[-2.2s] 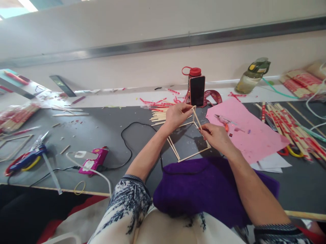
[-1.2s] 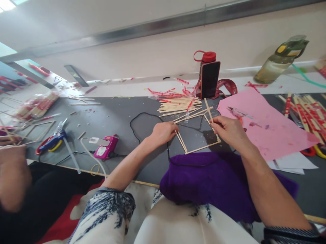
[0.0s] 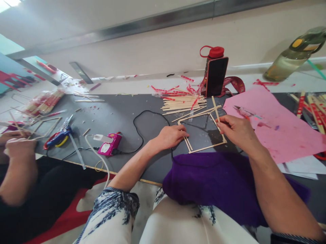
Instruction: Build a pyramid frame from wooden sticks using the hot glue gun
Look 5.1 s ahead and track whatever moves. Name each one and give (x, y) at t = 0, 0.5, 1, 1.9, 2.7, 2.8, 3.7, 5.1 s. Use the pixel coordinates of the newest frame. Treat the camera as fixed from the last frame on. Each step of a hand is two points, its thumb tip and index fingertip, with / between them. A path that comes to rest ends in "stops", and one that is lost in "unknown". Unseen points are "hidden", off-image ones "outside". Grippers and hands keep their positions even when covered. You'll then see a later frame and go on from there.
wooden stick: (185, 140) (184, 136) (184, 135) (182, 135) (183, 132) (184, 132) (189, 133) (190, 132)
left hand: (184, 137)/(189, 137) (186, 140)/(188, 141) (185, 140)/(185, 141) (182, 141)/(185, 140) (186, 143)/(187, 139) (187, 142)/(187, 140) (189, 142)/(188, 126) (192, 132)/(196, 119)
right hand: (219, 125)/(215, 125) (219, 124)/(215, 125) (218, 124)/(215, 125) (219, 124)/(215, 125) (219, 124)/(216, 125) (219, 124)/(216, 125) (219, 124)/(216, 126) (215, 124)/(208, 115)

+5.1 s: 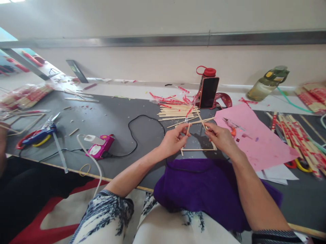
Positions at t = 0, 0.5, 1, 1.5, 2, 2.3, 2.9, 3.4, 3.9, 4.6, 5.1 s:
wooden stick: (206, 129) (207, 131) (207, 131) (205, 131) (205, 133) (205, 134) (205, 136) (203, 138) stops
left hand: (187, 138)/(191, 127) (190, 141)/(190, 135) (190, 141)/(189, 136) (190, 140)/(190, 132) (192, 137)/(190, 135) (191, 137)/(189, 135) (192, 136)/(193, 130) (190, 136)/(191, 129) (189, 136)/(190, 127) (189, 135)/(190, 129) (189, 134)/(190, 130)
right hand: (208, 133)/(202, 124) (208, 133)/(202, 126) (207, 134)/(202, 128) (206, 135)/(201, 131) (206, 136)/(201, 133) (207, 137)/(201, 134) (207, 138)/(201, 136) (206, 141)/(200, 140) stops

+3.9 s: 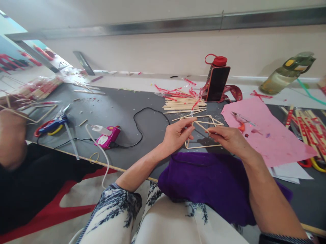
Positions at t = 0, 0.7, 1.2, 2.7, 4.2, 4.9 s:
V-shaped pair of wooden sticks: (207, 123) (207, 123) (207, 123) (207, 114) (210, 127) (210, 110)
left hand: (194, 129)/(196, 120) (194, 127)/(196, 122) (194, 126)/(195, 123) (193, 121)/(194, 120) stops
right hand: (211, 135)/(205, 134) (211, 135)/(204, 134) (211, 136)/(204, 134) (209, 120)/(205, 121) (222, 142)/(217, 134) (217, 111)/(213, 110)

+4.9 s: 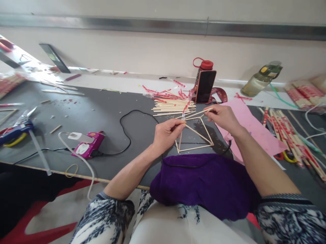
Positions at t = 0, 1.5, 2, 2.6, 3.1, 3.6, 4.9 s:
V-shaped pair of wooden sticks: (200, 113) (200, 108) (198, 106) (200, 109) (199, 104) stops
right hand: (206, 114)/(203, 113) (200, 117)/(200, 117) (200, 117)/(201, 113) (200, 116)/(200, 115) stops

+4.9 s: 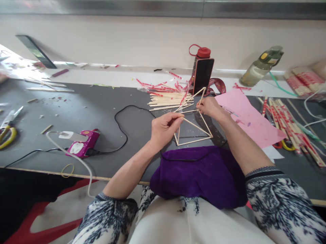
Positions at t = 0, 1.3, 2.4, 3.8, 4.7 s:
wooden stick: (197, 127) (200, 130) (201, 131) (202, 131) (204, 130)
wooden stick: (179, 132) (175, 132) (177, 133) (182, 134) (187, 131)
V-shaped pair of wooden sticks: (197, 95) (199, 98) (198, 100) (200, 101) (200, 98)
square wooden stick frame: (192, 126) (195, 126) (197, 127) (199, 127) (205, 127)
left hand: (182, 119)/(183, 117) (187, 121)/(189, 121) (186, 123)/(188, 122) (187, 122)/(188, 120) (189, 121)/(189, 121)
right hand: (198, 106)/(197, 108) (200, 110)/(200, 112) (201, 111)/(200, 114) (203, 111)/(203, 113) (204, 109)/(203, 112)

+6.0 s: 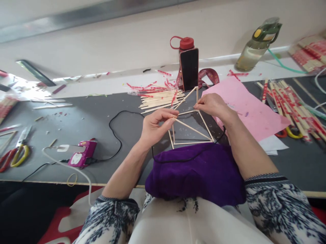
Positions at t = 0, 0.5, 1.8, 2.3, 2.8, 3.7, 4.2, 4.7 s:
V-shaped pair of wooden sticks: (190, 94) (193, 98) (197, 92) (198, 95) (198, 95) (198, 95) (195, 93) (194, 92)
right hand: (195, 106)/(196, 108) (196, 108)/(197, 107) (201, 103)/(209, 105) (202, 102)/(207, 100) unknown

